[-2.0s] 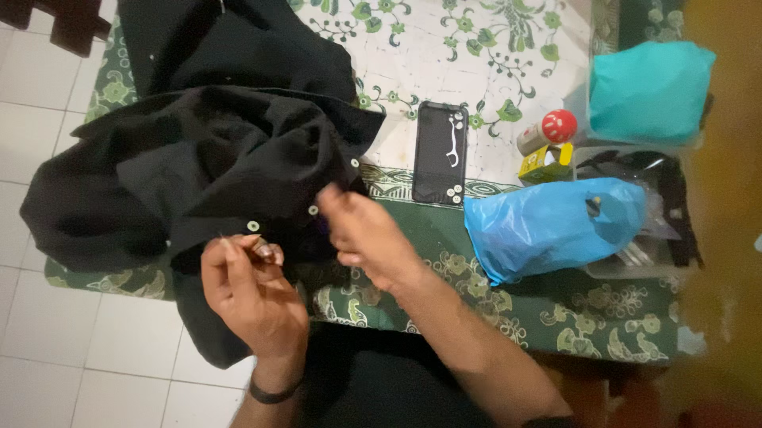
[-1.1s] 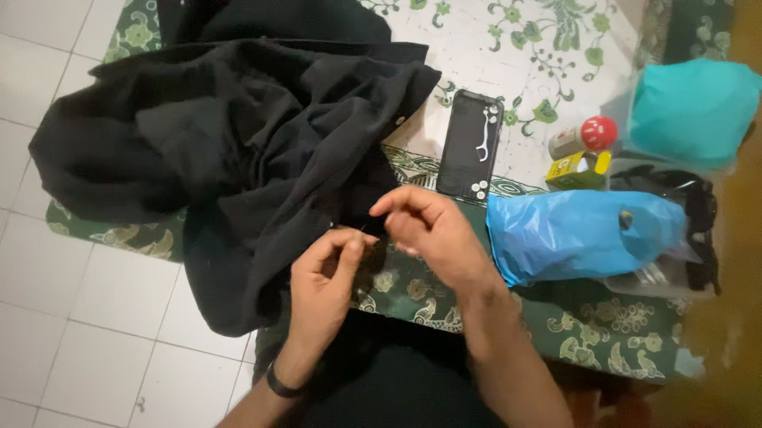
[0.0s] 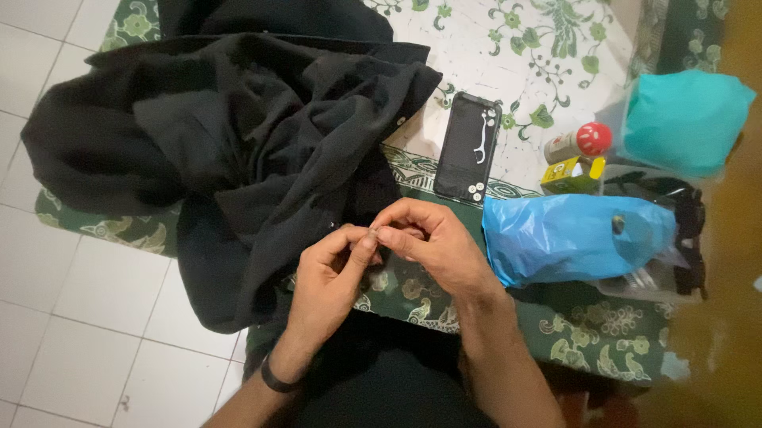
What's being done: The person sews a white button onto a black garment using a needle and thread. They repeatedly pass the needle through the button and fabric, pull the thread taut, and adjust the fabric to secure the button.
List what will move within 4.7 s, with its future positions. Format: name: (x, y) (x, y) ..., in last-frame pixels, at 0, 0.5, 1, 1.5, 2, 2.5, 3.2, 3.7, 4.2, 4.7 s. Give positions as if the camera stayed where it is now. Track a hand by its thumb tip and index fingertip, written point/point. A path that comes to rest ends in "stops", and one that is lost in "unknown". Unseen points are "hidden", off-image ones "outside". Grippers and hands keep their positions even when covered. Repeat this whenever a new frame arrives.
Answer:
sewing needle: (374, 228) hidden hidden hidden hidden (420, 213) stops
black thread: hidden (408, 227) (390, 204) (378, 186) (375, 176) (372, 251) (373, 260) (384, 257) (388, 242) (407, 249)
left hand: (373, 241)/(384, 247) (382, 252)/(394, 252) (304, 238)/(327, 245) (247, 219)/(272, 221) (205, 202)/(233, 202) (341, 266)/(352, 267) (363, 258)/(375, 267) (366, 239)/(395, 247) (365, 242)/(386, 246) (386, 243)/(404, 252)
right hand: (383, 233)/(377, 233) (441, 188)/(435, 192) (479, 164)/(474, 166) (507, 155)/(507, 176) (525, 157)/(523, 176) (425, 207)/(432, 195) (450, 217)/(437, 214) (399, 268)/(388, 271) (426, 245)/(409, 228) (393, 275)/(397, 265)

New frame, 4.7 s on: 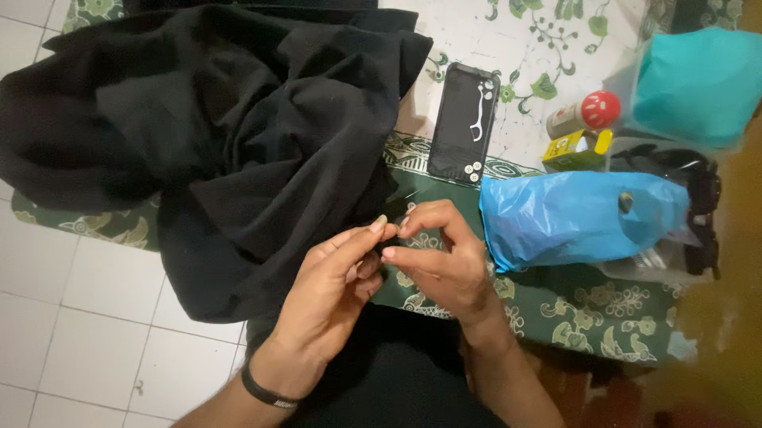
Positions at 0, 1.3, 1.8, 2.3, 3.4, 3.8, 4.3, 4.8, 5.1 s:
black thread: (398, 231) (412, 239) (410, 237) (402, 242) (406, 248) (416, 254) (443, 258) (446, 253) (436, 248)
left hand: (375, 225)/(395, 234) (405, 238)/(409, 225) (375, 248)/(368, 213) (387, 255)/(378, 230) (388, 240)/(391, 248) (405, 253)/(405, 260) (430, 283)/(433, 255) (421, 270)/(423, 267) (414, 263)/(418, 260)
right hand: (384, 259)/(386, 249) (400, 262)/(392, 254) (407, 251)/(402, 255) (418, 251)/(402, 243) (412, 262)/(423, 247) (413, 259)/(425, 252) (440, 254)/(447, 257) (452, 242)/(455, 239) (448, 252)/(450, 229)

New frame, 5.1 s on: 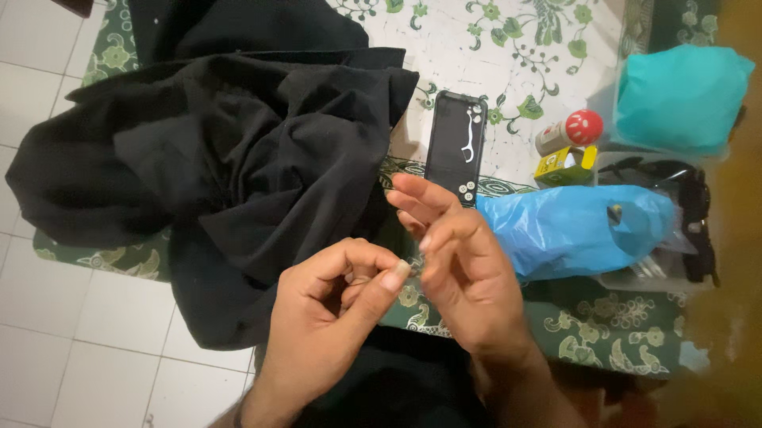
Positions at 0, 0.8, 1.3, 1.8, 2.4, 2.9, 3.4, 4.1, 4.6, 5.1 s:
black thread: (416, 265) (408, 271) (411, 265) (413, 247) (402, 267) (427, 247) (403, 266) (410, 270) (417, 264) (410, 268)
left hand: (397, 281)/(402, 278) (393, 276)/(397, 278) (390, 274)/(394, 278) (387, 265)/(389, 266) (385, 266)/(380, 260) (381, 265)/(381, 264) (389, 276)/(392, 282) (391, 272)/(400, 260) (368, 223)/(363, 211) (407, 281)/(394, 259)
right hand: (423, 269)/(425, 247) (401, 292)/(410, 259) (423, 265)/(426, 270) (459, 229)/(461, 237) (413, 266)/(414, 263) (486, 223)/(476, 233) (404, 301)/(415, 296) (418, 278)/(416, 263) (426, 272)/(419, 272) (415, 278)/(411, 277)

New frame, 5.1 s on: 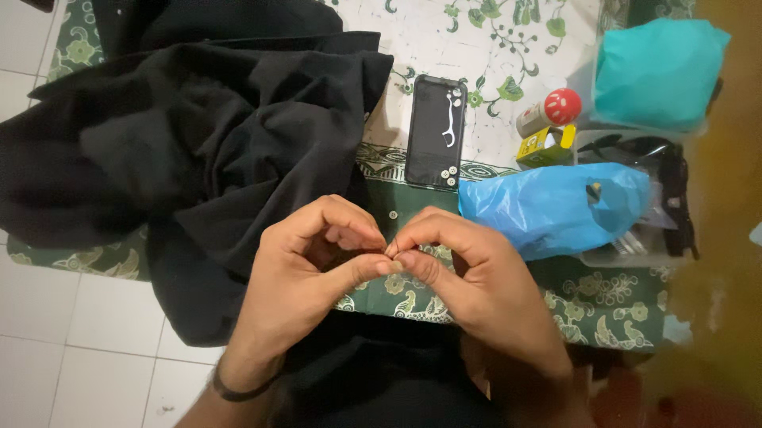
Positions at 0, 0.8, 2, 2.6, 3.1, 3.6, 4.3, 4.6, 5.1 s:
black thread: (393, 251) (406, 241) (400, 239) (384, 242) (390, 242) (397, 247) (392, 248) (379, 241) (380, 246)
left hand: (390, 264)/(375, 243) (361, 236)/(364, 231) (366, 238)/(371, 243) (380, 249)/(382, 251) (378, 258)/(387, 246) (382, 265)/(387, 255) (378, 261)/(388, 260) (364, 244)/(370, 249) (366, 248)/(371, 255)
right hand: (398, 261)/(395, 260) (412, 251)/(411, 253) (422, 228)/(418, 214) (385, 254)/(394, 246) (403, 241)/(408, 236) (409, 248)/(414, 236) (387, 275)/(403, 231) (391, 269)/(418, 264) (387, 244)/(396, 245)

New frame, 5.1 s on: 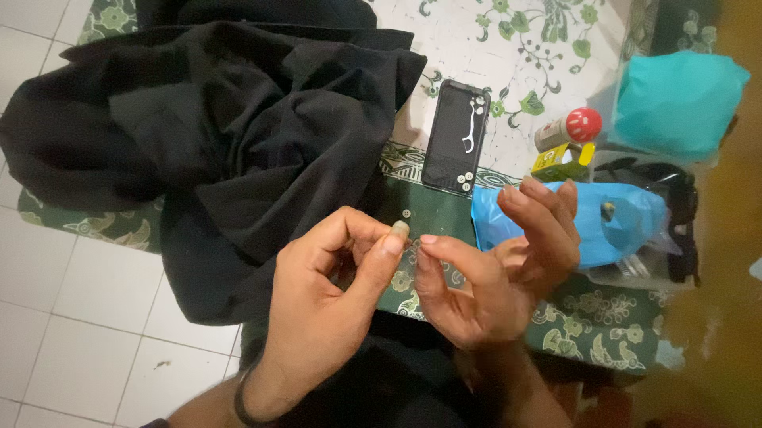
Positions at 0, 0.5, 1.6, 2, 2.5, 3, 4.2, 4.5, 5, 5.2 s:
black thread: (413, 243) (415, 245) (409, 244) (413, 241) (418, 237) (432, 230) (420, 250) (457, 233) (384, 238) (394, 241)
left hand: (399, 242)/(401, 251) (408, 247)/(401, 254) (400, 251)/(394, 261) (402, 249)/(395, 251) (413, 256)/(401, 257) (407, 236)/(398, 242) (414, 257)/(414, 252) (403, 236)/(396, 241) (362, 213)/(370, 225) (374, 215)/(382, 229)
right hand: (420, 242)/(431, 244) (416, 245)/(429, 245) (399, 261)/(414, 250) (416, 248)/(420, 240) (428, 221)/(440, 213) (465, 220)/(474, 193) (427, 261)/(418, 266) (527, 230)/(507, 250) (513, 274)/(510, 261) (470, 293)/(451, 254)

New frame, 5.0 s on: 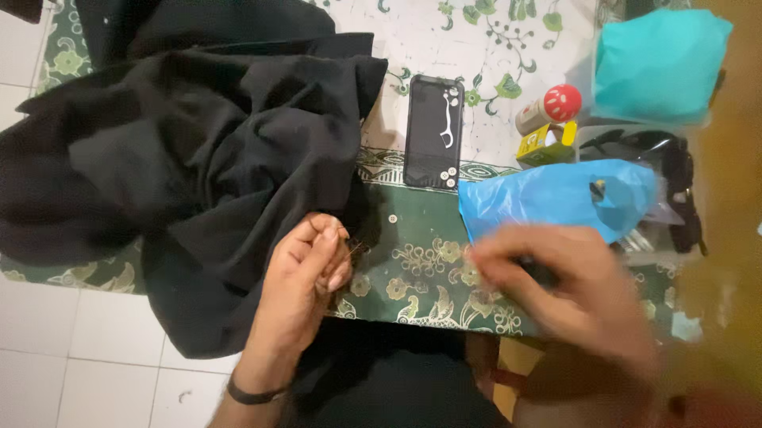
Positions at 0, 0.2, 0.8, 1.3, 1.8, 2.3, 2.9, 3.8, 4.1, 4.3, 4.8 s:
black button-up garment: (187, 171) (187, 171) (187, 171) (187, 171) (187, 171) (187, 171) (185, 178) (185, 193) (186, 192) stops
black thread: (358, 247) (367, 250) (374, 253) hidden hidden hidden hidden hidden hidden hidden hidden
small white button: (392, 219) (392, 219) (392, 219) (392, 219) (391, 225) (390, 231) hidden hidden hidden hidden (382, 235)
left hand: (332, 225)/(342, 235) (343, 226)/(353, 239) (354, 226)/(365, 230) (373, 241)/(364, 233) (373, 244)/(382, 222) (381, 233)/(390, 247) (267, 239)/(297, 241) (258, 284)/(278, 282) (250, 274)/(261, 258) (278, 283)/(291, 289) (306, 285)/(318, 271)
right hand: (488, 271)/(483, 258) (449, 294)/(420, 260) (389, 281)/(392, 271) (589, 251)/(575, 256) (608, 284)/(603, 282) (384, 239)/(389, 222) (360, 130)/(352, 129) (375, 147)/(375, 149) (397, 188)/(396, 182) (397, 223)/(399, 217) (411, 223)/(406, 207)

